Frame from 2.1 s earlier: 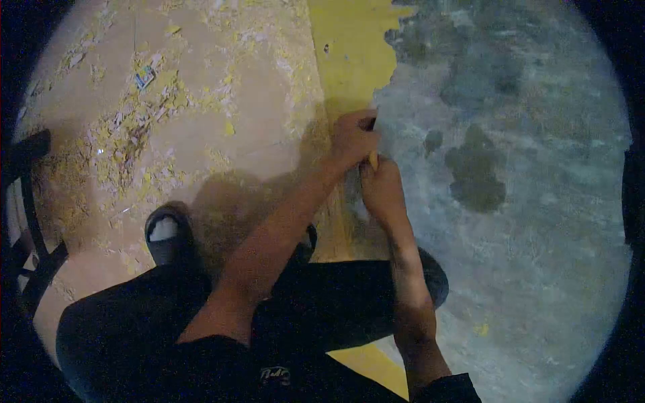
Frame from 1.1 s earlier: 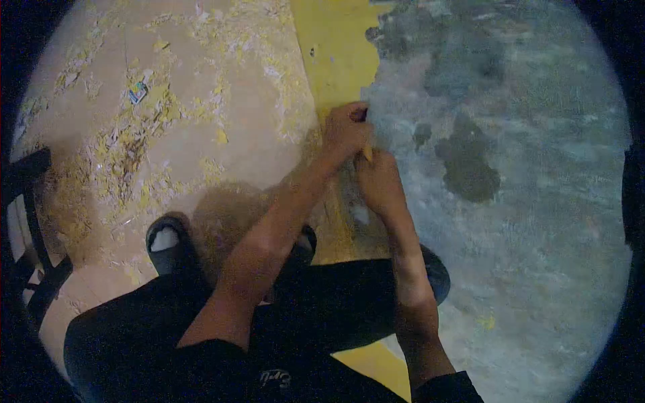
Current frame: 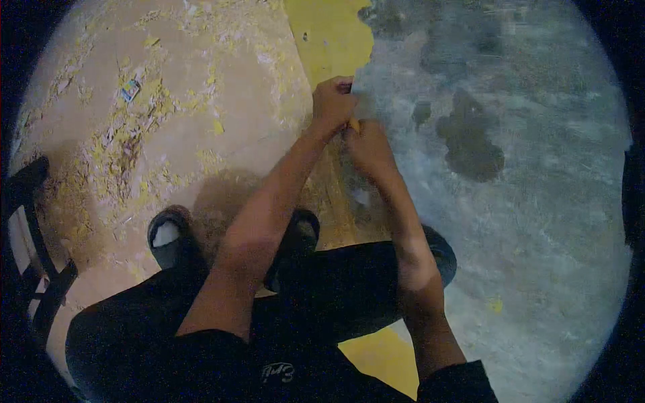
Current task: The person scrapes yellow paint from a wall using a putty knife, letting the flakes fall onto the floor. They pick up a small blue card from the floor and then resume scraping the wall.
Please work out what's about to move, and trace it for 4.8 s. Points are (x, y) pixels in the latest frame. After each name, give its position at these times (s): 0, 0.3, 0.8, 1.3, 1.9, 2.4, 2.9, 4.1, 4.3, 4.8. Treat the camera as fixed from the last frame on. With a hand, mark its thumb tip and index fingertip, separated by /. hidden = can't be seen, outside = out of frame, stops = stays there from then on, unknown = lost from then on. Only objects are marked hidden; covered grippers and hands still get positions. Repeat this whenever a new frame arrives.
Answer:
putty knife with yellow handle: (353, 119) (361, 138) (357, 140) (350, 132) (349, 135) (341, 131) (338, 133) (330, 129) (327, 137) (333, 125)
left hand: (359, 97)/(358, 86) (362, 124)/(354, 102) (358, 124)/(353, 107) (354, 118)/(353, 103) (348, 111)/(347, 98) (345, 116)/(343, 105) (338, 121)/(335, 110) (329, 115)/(326, 107) (329, 123)/(324, 115) (339, 126)/(332, 115)
right hand: (348, 130)/(353, 132) (353, 144)/(357, 138) (348, 150)/(359, 134) (339, 134)/(349, 123) (335, 135)/(344, 126) (334, 138)/(337, 124) (331, 137)/(331, 133) (326, 123)/(330, 125) (320, 139)/(325, 133) (339, 134)/(333, 145)

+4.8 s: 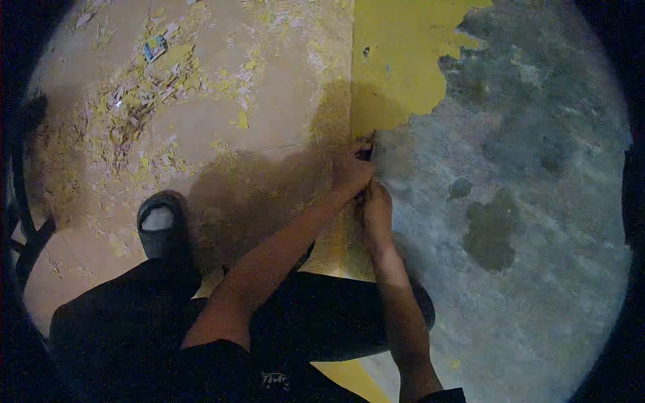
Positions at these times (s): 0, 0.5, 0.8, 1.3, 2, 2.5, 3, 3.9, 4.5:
putty knife with yellow handle: (367, 161) (362, 155) (360, 160) (361, 154) (355, 154) (359, 160) (358, 161) (353, 152) (352, 153)
left hand: (371, 163)/(367, 147) (370, 159)/(368, 145) (364, 161)/(365, 148) (366, 158)/(370, 146) (360, 159)/(359, 148) stops
right hand: (371, 176)/(361, 183) (369, 174)/(356, 183) (364, 174)/(348, 184) (363, 170)/(352, 179) (359, 163)/(347, 176) (364, 166)/(355, 175) (363, 167)/(353, 174) (356, 159)/(348, 169) (358, 160)/(348, 168)

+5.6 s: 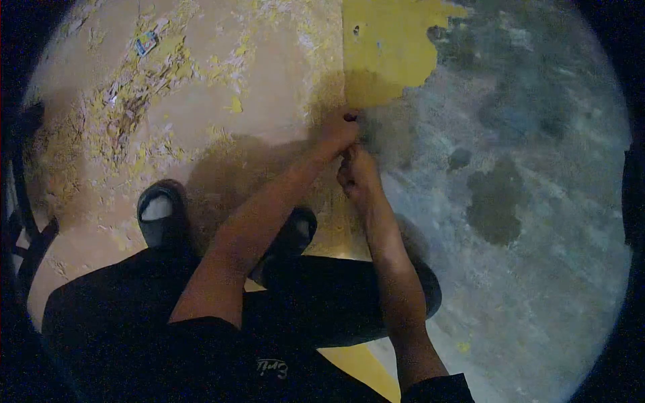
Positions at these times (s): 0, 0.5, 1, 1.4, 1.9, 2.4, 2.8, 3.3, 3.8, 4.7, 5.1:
putty knife with yellow handle: (351, 129) (352, 128) (356, 133) (357, 132) (348, 155) (351, 165) (371, 173) (367, 160) (358, 160) (354, 137) (354, 138)
left hand: (356, 125)/(360, 118) (357, 122)/(356, 117) (359, 124)/(356, 118) (363, 132)/(356, 123) (351, 145)/(347, 145) (350, 161)/(348, 165) (365, 164)/(375, 178) (370, 151)/(351, 145) (364, 155)/(363, 156) (360, 135)/(358, 130) (355, 127)/(353, 121)
right hand: (356, 137)/(348, 150) (355, 140)/(346, 150) (358, 139)/(351, 150) (363, 145)/(352, 154) (345, 156)/(337, 156) (358, 158)/(353, 138) (371, 164)/(376, 151) (370, 161)/(375, 158) (353, 166)/(362, 169) (350, 141)/(356, 152) (345, 135)/(351, 139)

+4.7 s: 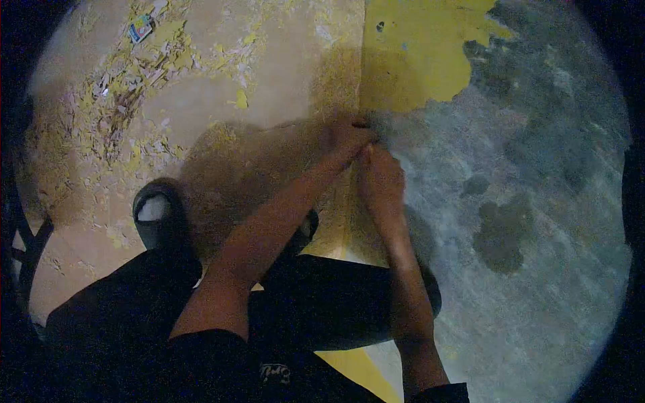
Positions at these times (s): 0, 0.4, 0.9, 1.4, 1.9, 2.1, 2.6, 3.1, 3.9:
putty knife with yellow handle: (368, 144) (367, 145) (364, 140) (364, 134) (396, 121) (445, 127) (532, 183) (442, 12) (495, 202)
left hand: (373, 140)/(370, 134) (368, 131)/(366, 124) (367, 130)/(367, 119) (363, 122)/(363, 118) (398, 98)/(396, 98) (390, 56)/(392, 53) (451, 135)/(459, 88) (472, 35)/outside (474, 198)/(493, 154)
right hand: (366, 153)/(369, 162) (360, 146)/(365, 149) (356, 143)/(362, 149) (358, 136)/(361, 145) (396, 139)/(399, 138) (461, 155)/(456, 142) (551, 224)/(532, 201) (539, 73)/(528, 103) (501, 251)/(510, 241)

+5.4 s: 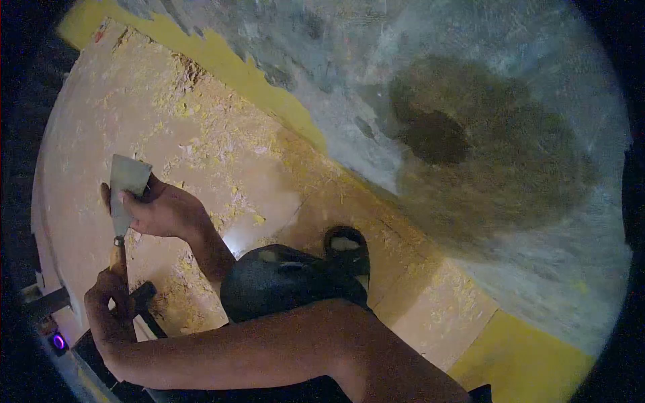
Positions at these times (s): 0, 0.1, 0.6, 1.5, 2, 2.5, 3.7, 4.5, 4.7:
putty knife with yellow handle: (120, 234) (126, 223) (169, 180) (215, 148) (239, 153) (278, 151) (289, 148) (303, 150) (306, 147)
left hand: (131, 175)/(123, 169) (137, 169)/(127, 164) (175, 148)/(179, 139) (225, 125)/(220, 115) (250, 145)/(242, 133) (286, 141)/(273, 132) (307, 137)/(295, 123) stops
right hand: (165, 240)/(161, 225) (166, 240)/(162, 225) (161, 238)/(157, 225) (183, 237)/(176, 223) (222, 160)/(236, 145) (268, 168)/(276, 154) (280, 166)/(287, 159) (296, 168)/(299, 158) (309, 166)/(314, 157)

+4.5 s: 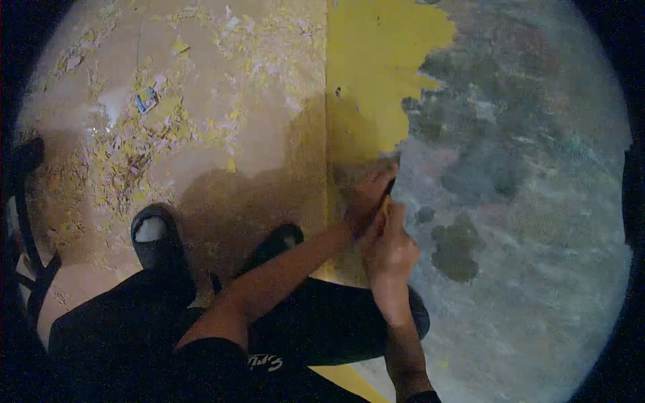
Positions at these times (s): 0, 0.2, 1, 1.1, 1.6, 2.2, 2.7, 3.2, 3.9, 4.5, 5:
putty knife with yellow handle: (388, 194) (383, 187) (377, 199) (373, 184) (374, 182) (387, 194) (399, 191) (400, 175) (402, 175) (396, 177) (396, 181)
left hand: (388, 185)/(392, 164) (388, 181)/(393, 159) (377, 179)/(383, 161) (377, 184)/(382, 167) (381, 176)/(386, 159) (390, 172)/(396, 151) (402, 165)/(404, 144) (399, 171)/(404, 144) (408, 175)/(410, 156) (401, 168)/(399, 157) (403, 169)/(403, 157)
right hand: (380, 209)/(389, 204) (376, 206)/(383, 202) (368, 208)/(376, 201) (367, 209)/(375, 203) (367, 206)/(374, 197) (377, 199)/(385, 198) (388, 197)/(397, 197) (392, 188)/(401, 188) (396, 189)/(406, 187) (387, 192)/(396, 193) (388, 202)/(397, 202)

